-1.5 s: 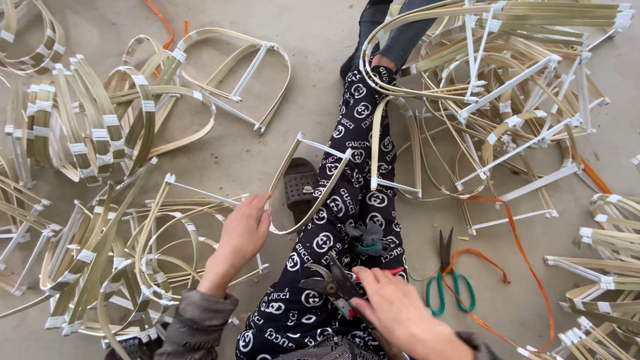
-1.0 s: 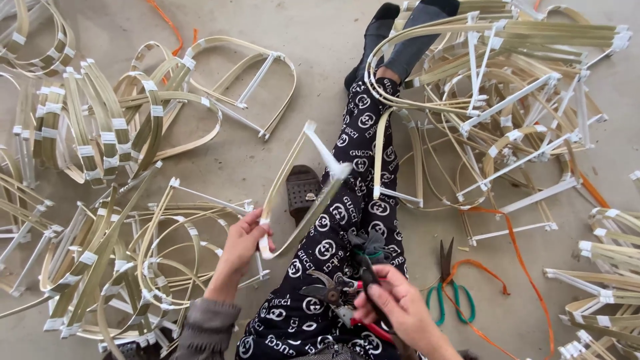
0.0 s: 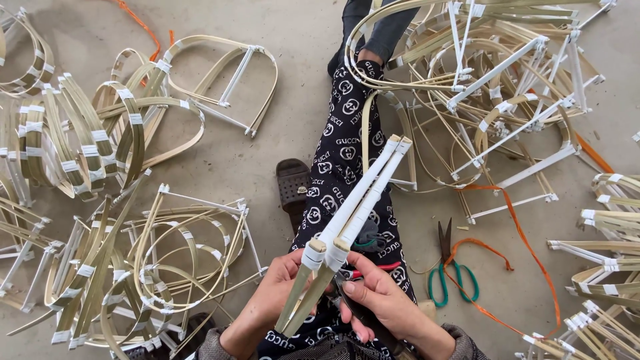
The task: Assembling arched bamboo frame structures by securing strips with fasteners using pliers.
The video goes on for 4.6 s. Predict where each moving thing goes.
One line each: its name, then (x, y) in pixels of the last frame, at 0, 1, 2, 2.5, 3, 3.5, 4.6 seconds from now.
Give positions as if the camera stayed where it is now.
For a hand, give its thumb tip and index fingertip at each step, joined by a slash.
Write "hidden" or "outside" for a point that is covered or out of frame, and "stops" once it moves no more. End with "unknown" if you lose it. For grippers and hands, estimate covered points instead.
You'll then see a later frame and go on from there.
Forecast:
arched bamboo frame with white crossbar: (342, 235) (364, 280) (350, 298) (347, 260) (395, 292) (376, 282) (382, 286)
wooden-handled knife: (370, 318) (349, 304) (346, 315) (344, 321) (341, 320) (331, 315) (337, 314)
left hand: (320, 272)/(330, 261) (313, 300)/(326, 293) (290, 306)/(303, 302) (304, 294)/(318, 289) (305, 300)/(320, 293) (299, 300)/(314, 292) (300, 292)/(315, 282)
right hand: (349, 283)/(335, 257) (347, 290)/(343, 261) (350, 313)/(340, 291) (325, 304)/(316, 274) (327, 303)/(316, 290) (325, 302)/(317, 288) (327, 298)/(317, 280)

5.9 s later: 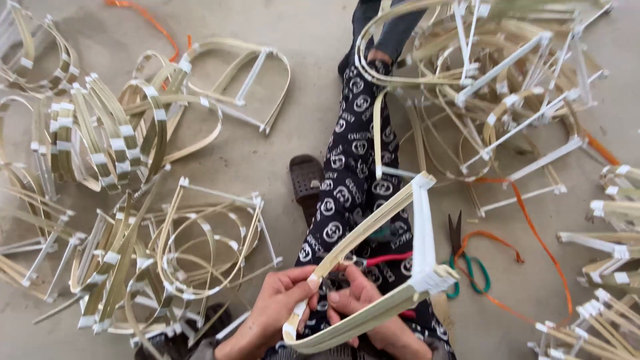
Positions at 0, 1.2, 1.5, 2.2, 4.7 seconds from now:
arched bamboo frame with white crossbar: (372, 268) (332, 266) (326, 210) (316, 195) (329, 203)
wooden-handled knife: (338, 288) (432, 287) (333, 267) (381, 306) (381, 306)
left hand: (315, 280)/(329, 269) (302, 299)/(313, 291) (309, 252)/(317, 257) (307, 251)/(318, 246) (253, 181)/(254, 163)
right hand: (330, 295)/(325, 270) (433, 241)/(434, 214) (339, 287)/(332, 248) (483, 170)/(473, 177) (369, 242)/(365, 226)

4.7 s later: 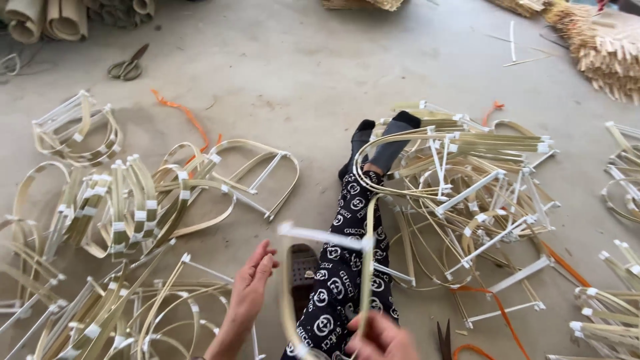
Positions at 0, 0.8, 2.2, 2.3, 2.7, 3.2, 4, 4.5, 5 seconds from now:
arched bamboo frame with white crossbar: (328, 290) (457, 156) stops
arched bamboo frame with white crossbar: (190, 315) (196, 314) outside outside outside outside (341, 342) outside outside
red-handled pruning shears: outside outside (408, 345) (448, 341) outside outside (398, 298) (396, 315) (448, 325)
left hand: (265, 260)/(267, 243) (188, 269)/(184, 253) (338, 350)/(351, 336) (342, 348)/(356, 335) (343, 351)/(355, 335) (346, 357)/(359, 343) (336, 332)/(353, 291) (356, 295)/(365, 281) (362, 323)/(372, 314)
right hand: (370, 331)/(365, 314) (348, 347)/(337, 329) (408, 357)/(414, 321) (417, 349)/(427, 316) outside/(386, 326) outside/(379, 333) (375, 320)/(372, 312) (385, 326)/(389, 302) (422, 325)/(431, 291)

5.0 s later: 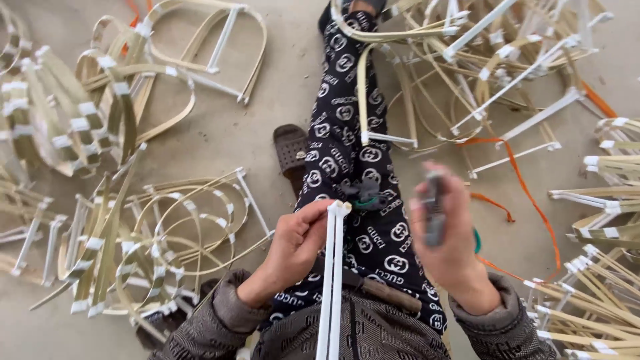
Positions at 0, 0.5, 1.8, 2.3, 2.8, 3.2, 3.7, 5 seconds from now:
arched bamboo frame with white crossbar: (330, 285) (326, 285) (271, 227) (333, 181) (290, 189) (274, 177) (359, 188) outside
arched bamboo frame with white crossbar: (226, 56) (226, 56) (226, 56) (226, 56) (226, 56) (226, 56) (226, 56) (245, 103)
red-handled pruning shears: (433, 208) (366, 232) (336, 262) (332, 246) stops
left hand: (334, 221)/(347, 210) (326, 230)/(340, 213) (241, 163)/(254, 157) (280, 181)/(280, 136) (275, 175)/(256, 131) (229, 197)/(213, 143) (196, 235)/(228, 206) (238, 155)/(241, 140)
right hand: (404, 212)/(414, 175) (385, 251)/(371, 199) (343, 280)/(334, 220) (384, 197)/(381, 169) (349, 197)/(342, 206) (487, 156)/(476, 162) (368, 196)/(359, 187) (381, 150)/(367, 144)

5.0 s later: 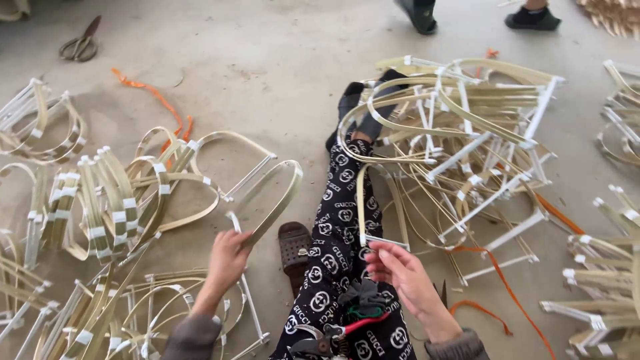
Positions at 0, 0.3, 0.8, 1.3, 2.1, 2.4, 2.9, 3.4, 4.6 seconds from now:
arched bamboo frame with white crossbar: (262, 203) (318, 288) (351, 278) (276, 315) outside outside outside outside outside
red-handled pruning shears: (335, 338) (335, 338) (335, 338) (337, 350) (338, 334) (421, 307) (360, 338) (360, 351) (360, 350)
left hand: (246, 248)/(251, 234) (248, 313)/(260, 309) (300, 251)/(298, 222) (280, 253)/(295, 237) (307, 316)/(321, 304) (313, 332)/(327, 320) (323, 338)/(336, 324) (327, 349)/(341, 334) (327, 355)/(342, 344)
right hand: (385, 252)/(371, 245) (380, 250)/(347, 250) (412, 292)/(390, 288) outside/(355, 332) (356, 350)/(341, 310) (389, 319)/(394, 292) (374, 359)/(362, 305) outside/(357, 318) outside/(351, 328)

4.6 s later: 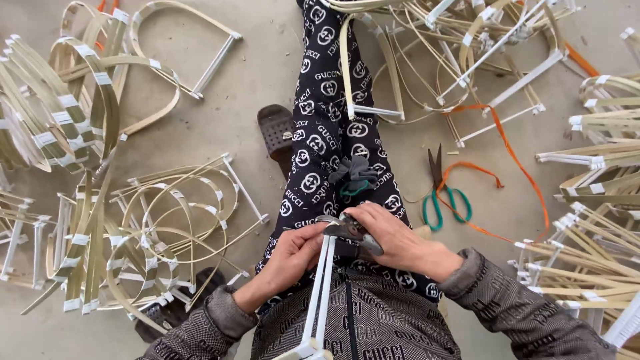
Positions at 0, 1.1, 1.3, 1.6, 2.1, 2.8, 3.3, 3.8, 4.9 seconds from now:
arched bamboo frame with white crossbar: (316, 298) (332, 269) (334, 270) (326, 214) (348, 198) (290, 272) (320, 281) (324, 281) (319, 292)
red-handled pruning shears: (352, 232) (348, 208) (348, 208) (348, 208) (348, 208) (334, 214) (430, 196) (336, 197) (350, 227)
left hand: (323, 238)/(338, 228) (325, 205)/(338, 192) (326, 206)/(340, 191) (275, 153)/(277, 130) (293, 205)/(313, 167) (311, 200)/(324, 180) (315, 216)/(329, 204) (314, 213)/(330, 202) (328, 233)/(344, 220)
right hand: (357, 248)/(346, 213) (335, 201)/(345, 180) (339, 198)/(349, 181) (374, 170)/(370, 135) (368, 165)/(361, 149) (356, 227)/(344, 189) (395, 195)/(403, 170) (382, 199)/(378, 163) (379, 251)/(355, 201)

